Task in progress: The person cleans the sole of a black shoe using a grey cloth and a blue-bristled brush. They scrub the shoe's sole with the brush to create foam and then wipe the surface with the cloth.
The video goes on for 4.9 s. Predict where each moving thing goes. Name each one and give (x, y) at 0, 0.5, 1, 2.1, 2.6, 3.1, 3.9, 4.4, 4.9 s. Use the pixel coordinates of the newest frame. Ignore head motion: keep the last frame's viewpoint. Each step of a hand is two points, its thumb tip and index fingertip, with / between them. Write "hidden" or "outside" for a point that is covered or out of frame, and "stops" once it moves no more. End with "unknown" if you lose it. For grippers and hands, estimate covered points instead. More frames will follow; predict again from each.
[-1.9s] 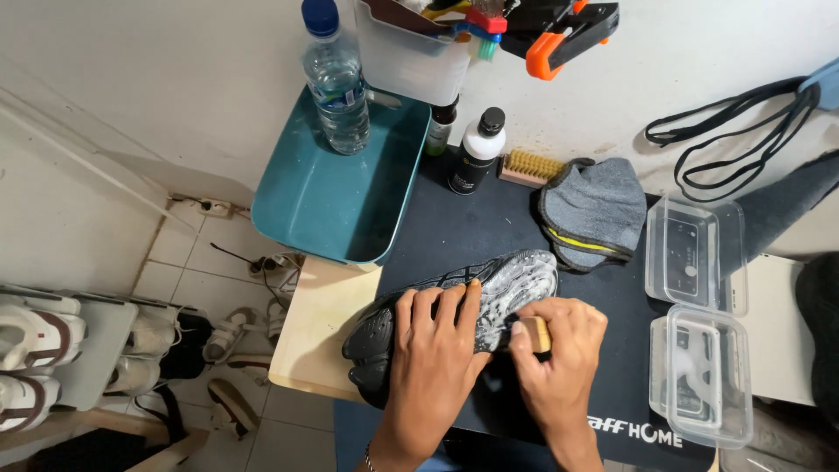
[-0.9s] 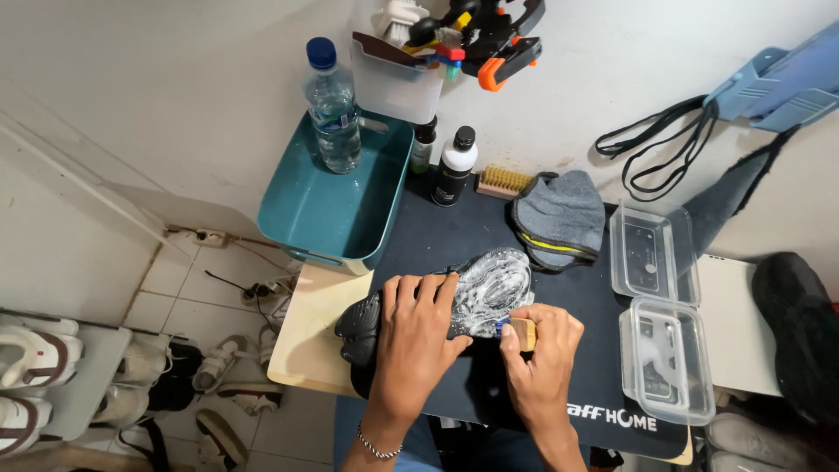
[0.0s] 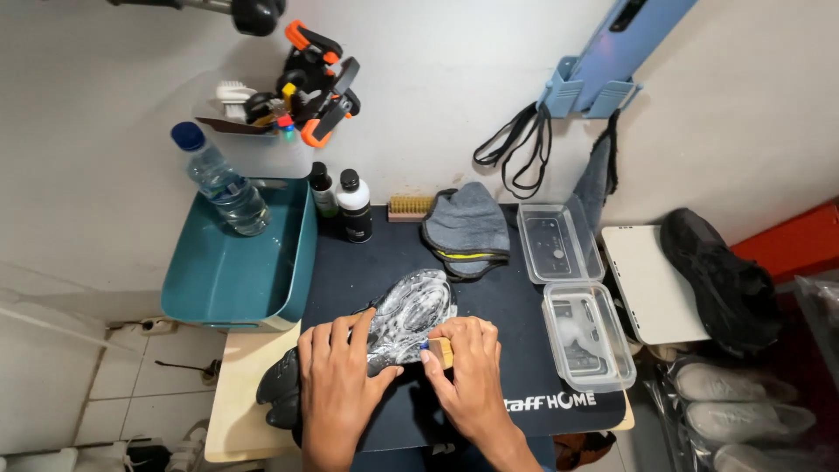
black shoe: (363, 347) (366, 352) (368, 352) (372, 357) (379, 361) (374, 362) stops
wooden brush with blue bristles: (440, 351) (450, 338) (454, 338) (461, 356) (447, 369) (461, 351) (465, 349) (468, 336) (468, 333)
left hand: (397, 372)/(372, 313) (397, 380)/(370, 318) (407, 378)/(375, 319) (394, 393)/(380, 326) (407, 399)/(384, 329) stops
right hand: (427, 353)/(432, 342) (439, 337)/(440, 329) (443, 337)/(441, 330) (433, 376)/(455, 362) (408, 399)/(426, 385) (442, 355)/(455, 340) (446, 353)/(457, 336) (449, 342)/(460, 329) (450, 337)/(459, 324)

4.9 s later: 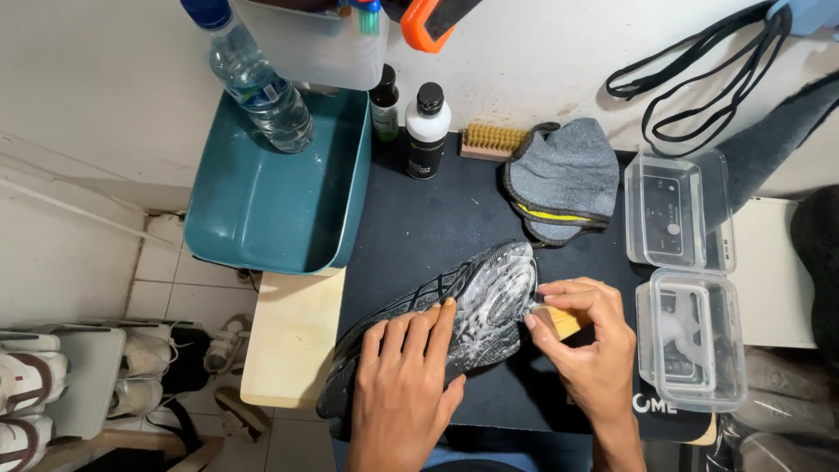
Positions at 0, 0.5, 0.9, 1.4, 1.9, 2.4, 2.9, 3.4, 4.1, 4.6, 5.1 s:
wooden brush with blue bristles: (557, 319) (558, 328) (550, 322) (540, 320) (524, 322) (522, 338) (510, 325) (494, 325) (515, 294) (517, 278) (496, 296)
left hand: (465, 377)/(452, 304) (462, 373)/(449, 302) (459, 373)/(448, 301) (461, 376)/(451, 304) (462, 378)/(448, 303) (461, 377)/(447, 301) (459, 376)/(444, 299) (444, 369)/(441, 303) (459, 376)/(441, 305) (459, 377)/(442, 305) (463, 374)/(425, 273)
right hand: (531, 318)/(548, 307) (538, 324)/(557, 313) (532, 320)/(543, 311) (520, 310)/(530, 311) (494, 342)/(508, 329) (489, 356)/(505, 348) (472, 332)/(483, 325) (457, 335)/(467, 330) (483, 306)/(491, 295) (483, 293)/(490, 280) (457, 313)/(472, 308)

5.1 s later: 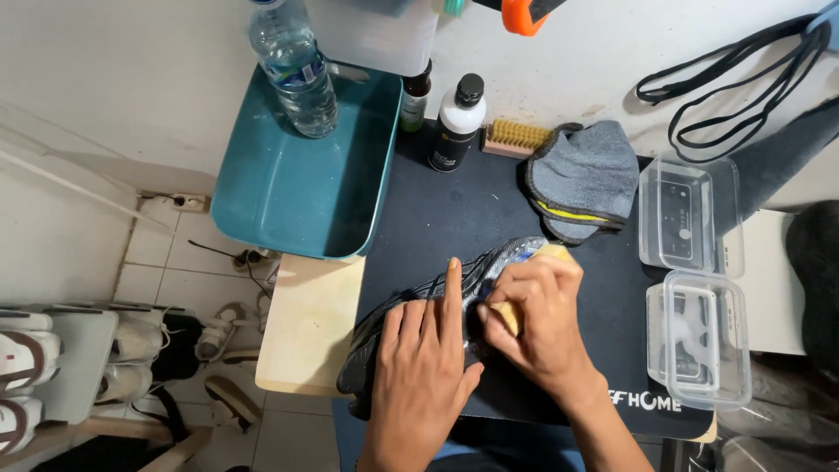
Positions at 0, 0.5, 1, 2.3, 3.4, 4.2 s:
wooden brush with blue bristles: (524, 288) (515, 286) (522, 295) (595, 282) (636, 316) (598, 302)
left hand: (485, 365)/(457, 263) (479, 371)/(470, 282) (477, 362)/(475, 299) (487, 376)/(476, 281) (478, 367)/(471, 293) (476, 366)/(468, 293)
right hand: (484, 304)/(501, 299) (466, 310)/(488, 289) (458, 323)/(481, 305) (584, 274)/(580, 266) (683, 302)/(648, 285) (616, 292)/(618, 284)

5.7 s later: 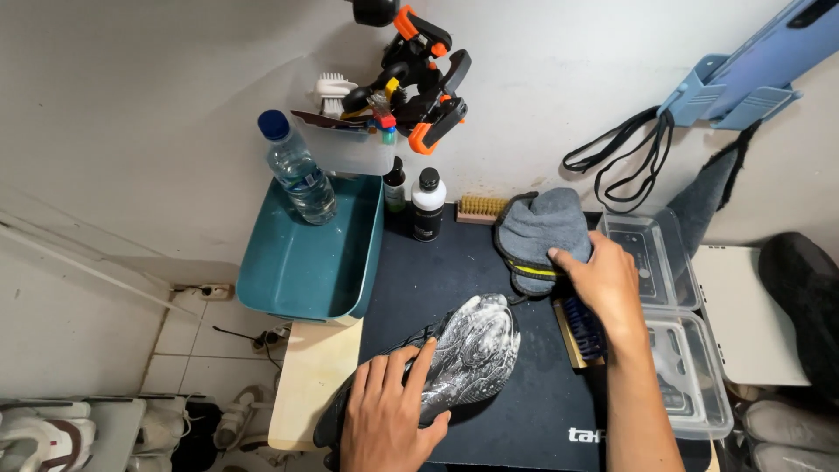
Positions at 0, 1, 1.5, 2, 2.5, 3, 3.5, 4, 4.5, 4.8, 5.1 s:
grey cloth with yellow stripe: (543, 239) (484, 304) (545, 292) (493, 300) (471, 336) (564, 306) (508, 327) (499, 363) (515, 316) (490, 335) (462, 376)
left hand: (448, 415)/(431, 342) (442, 413)/(423, 342) (442, 412)/(423, 341) (441, 412)/(416, 331) (429, 415)/(415, 330) (446, 413)/(418, 325) (448, 411)/(426, 324) (449, 411)/(422, 323) (451, 411)/(426, 324) (449, 410)/(418, 316) (430, 408)/(414, 317)
right hand: (554, 251)/(570, 248) (486, 358)/(459, 311) (585, 315)/(576, 293) (487, 349)/(474, 306) (461, 399)/(440, 365) (589, 335)/(588, 315) (504, 385)/(490, 343) (539, 388)/(524, 372) (512, 373)/(500, 335) (493, 404)/(468, 366) (483, 437)/(464, 407)

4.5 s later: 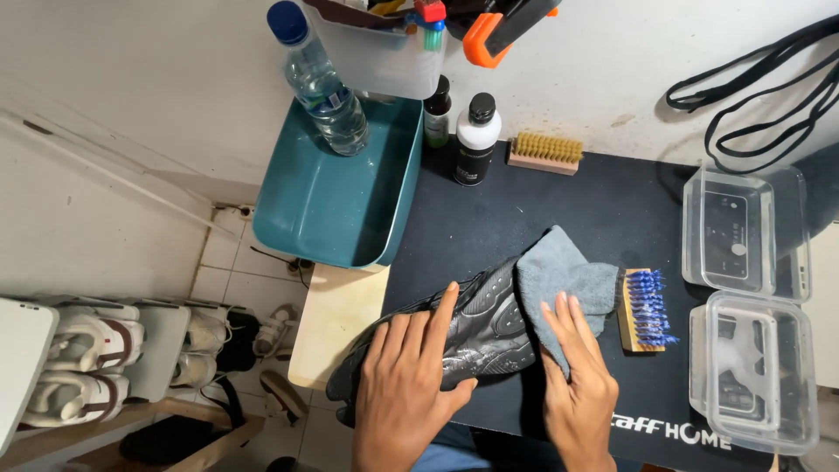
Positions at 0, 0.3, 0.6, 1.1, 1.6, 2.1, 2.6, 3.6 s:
grey cloth with yellow stripe: (564, 288) (530, 310) (490, 350) (585, 287) (555, 300) (492, 331) (541, 275) (586, 335)
left hand: (473, 381)/(454, 287) (470, 379)/(446, 277) (449, 376)/(441, 278) (468, 375)/(448, 287) (467, 375)/(444, 286) (470, 377)/(435, 276) stops
right hand: (549, 351)/(541, 307) (522, 386)/(499, 340) (505, 418)/(488, 383) (587, 339)/(595, 303) (531, 364)/(528, 321) (518, 391)/(493, 355) (526, 322)/(523, 278) (630, 365)/(615, 345)

